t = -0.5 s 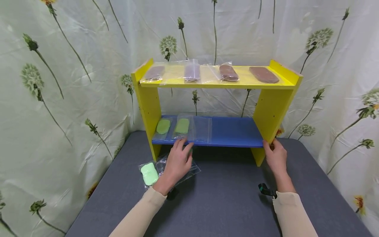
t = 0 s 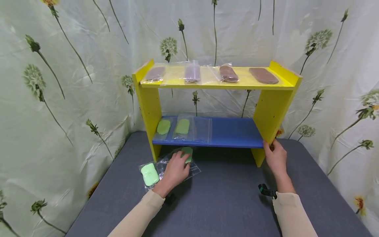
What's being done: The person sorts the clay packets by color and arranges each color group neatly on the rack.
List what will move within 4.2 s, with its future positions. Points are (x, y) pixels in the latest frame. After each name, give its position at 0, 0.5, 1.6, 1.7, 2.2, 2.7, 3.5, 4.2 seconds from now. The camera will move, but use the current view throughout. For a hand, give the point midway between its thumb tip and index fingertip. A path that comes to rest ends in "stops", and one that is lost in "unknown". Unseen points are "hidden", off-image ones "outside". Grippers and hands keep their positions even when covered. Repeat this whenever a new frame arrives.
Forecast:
green clay packet in clear bag: (187, 155) (187, 155) (192, 159) (195, 160) (202, 163) (206, 146) (200, 126) (201, 130)
left hand: (188, 160) (186, 156) (188, 161) (190, 162) (200, 160) (206, 142) (195, 120) (202, 130)

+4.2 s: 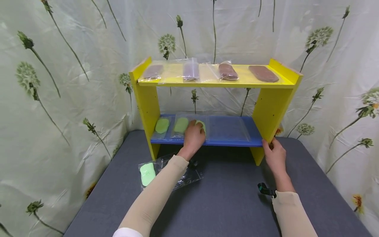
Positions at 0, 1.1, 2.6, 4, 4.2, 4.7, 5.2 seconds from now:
green clay packet in clear bag: (147, 174) (147, 174) (147, 174) (147, 174) (147, 174) (149, 175) (165, 179)
left hand: (200, 129) (205, 128) (162, 142) (146, 127) (148, 129) stops
right hand: (264, 141) (265, 141) (270, 137) (177, 174) (164, 177) (161, 186) (184, 188)

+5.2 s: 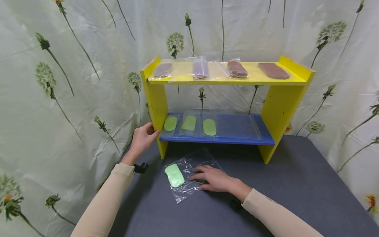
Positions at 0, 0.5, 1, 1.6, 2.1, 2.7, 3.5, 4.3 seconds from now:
green clay packet in clear bag: (175, 176) (181, 176) (179, 174) (179, 174) (186, 172) (204, 148) (235, 119) (238, 122)
right hand: (192, 185) (194, 181) (173, 179) (176, 176) (182, 170) (201, 150) (233, 119) (237, 121)

